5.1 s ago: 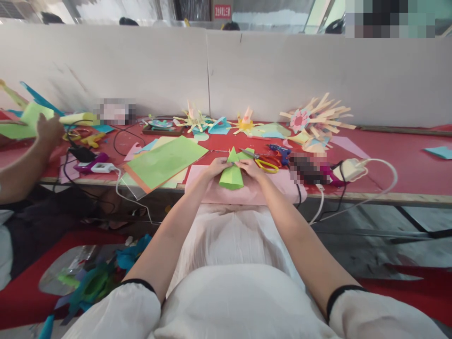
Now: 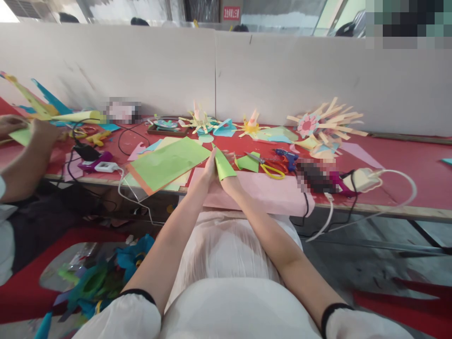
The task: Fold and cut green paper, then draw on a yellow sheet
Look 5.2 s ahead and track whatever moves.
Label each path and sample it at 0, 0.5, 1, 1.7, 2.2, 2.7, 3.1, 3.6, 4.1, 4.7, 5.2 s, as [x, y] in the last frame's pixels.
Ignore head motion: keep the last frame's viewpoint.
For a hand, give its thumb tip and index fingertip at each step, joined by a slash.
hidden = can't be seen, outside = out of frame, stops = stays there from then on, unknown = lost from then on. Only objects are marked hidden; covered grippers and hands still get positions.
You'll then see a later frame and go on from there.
green paper cone: [224, 166] [224, 166] [223, 168] [228, 167] [232, 175] [230, 176] [230, 171] [233, 173] [235, 176] [234, 175] [239, 165]
right hand: [218, 177]/[213, 165] [227, 162]/[231, 155] unknown

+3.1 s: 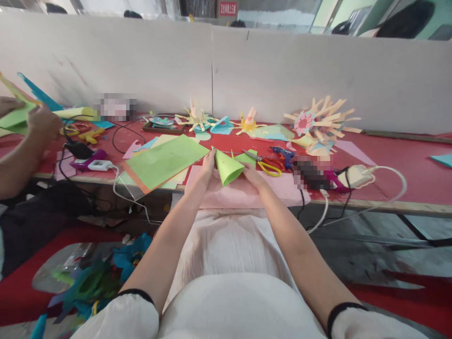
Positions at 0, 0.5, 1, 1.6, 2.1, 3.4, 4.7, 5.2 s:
green paper cone: [227, 169] [230, 171] [232, 173] [232, 172] [237, 162] [240, 166] [237, 159] [232, 153]
left hand: [215, 149]/[219, 153] [221, 151]/[223, 157] [228, 155]/[228, 156] [230, 155]/[231, 155] [236, 162]/[235, 160] [238, 169]/[240, 165] [236, 163]/[234, 160] [233, 160]/[230, 155]
right hand: [235, 163]/[233, 169] [231, 160]/[224, 162] [233, 161]/[229, 165] [230, 165]/[228, 166] [237, 158]/[236, 158] [241, 154]/[239, 156] [239, 157]/[237, 153] [236, 160]/[236, 159]

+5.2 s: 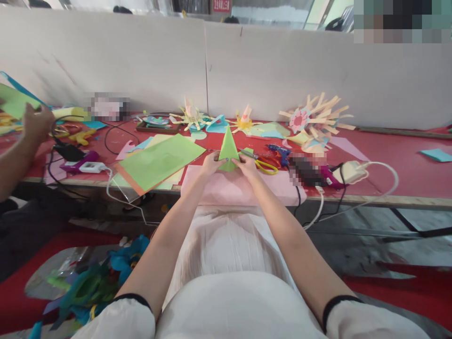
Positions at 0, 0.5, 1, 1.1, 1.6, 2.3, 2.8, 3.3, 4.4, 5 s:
yellow-handled scissors: [259, 164] [259, 164] [259, 164] [259, 164] [259, 164] [259, 162] [259, 150] hidden [242, 156] [245, 155]
left hand: [229, 159]/[227, 154] [224, 152]/[223, 154] [222, 149]/[221, 154] [226, 154]/[225, 154] [226, 160]/[223, 152] [224, 160]/[222, 152] [224, 159]/[221, 152] [223, 155]/[220, 150] [209, 145]/[212, 150] [229, 160]/[225, 154]
right hand: [232, 159]/[232, 158] [231, 161]/[230, 160] [230, 161]/[230, 153] [232, 160]/[233, 150] [241, 152]/[240, 150] [264, 166]/[264, 158] [261, 155]/[264, 149] unknown

